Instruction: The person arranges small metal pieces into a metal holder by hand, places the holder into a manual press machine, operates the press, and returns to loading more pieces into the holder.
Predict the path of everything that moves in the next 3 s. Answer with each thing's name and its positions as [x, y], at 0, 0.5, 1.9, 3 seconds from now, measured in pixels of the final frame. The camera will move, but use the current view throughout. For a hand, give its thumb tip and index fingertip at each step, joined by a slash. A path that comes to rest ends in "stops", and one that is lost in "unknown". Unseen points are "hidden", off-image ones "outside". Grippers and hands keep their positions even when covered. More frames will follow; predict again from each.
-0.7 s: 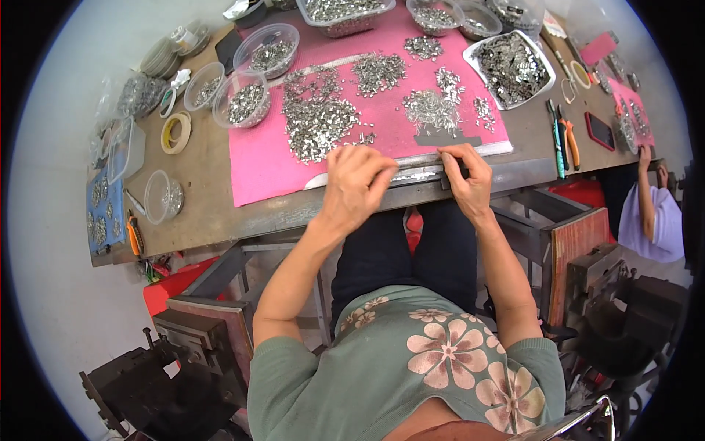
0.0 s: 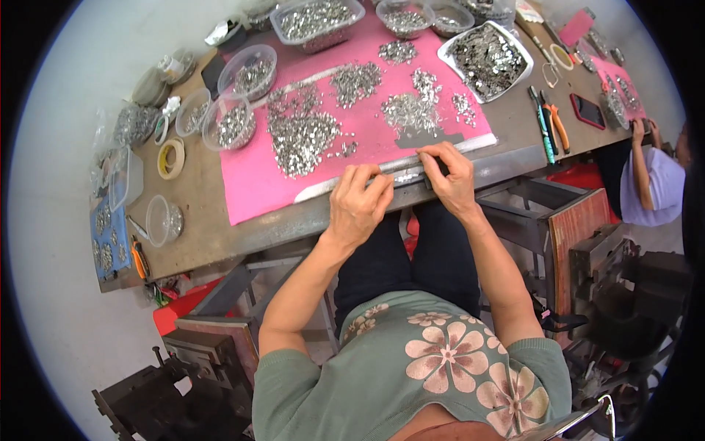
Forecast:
long metal holder with small pieces: [401, 178] [375, 181] [590, 253] [598, 267]
left hand: [386, 184]/[388, 178] [359, 193]/[358, 180] [581, 221]/[592, 209] [577, 295]/[603, 252]
right hand: [425, 156]/[423, 152] [395, 161]/[393, 157] [579, 293]/[594, 288] [590, 406]/[587, 412]

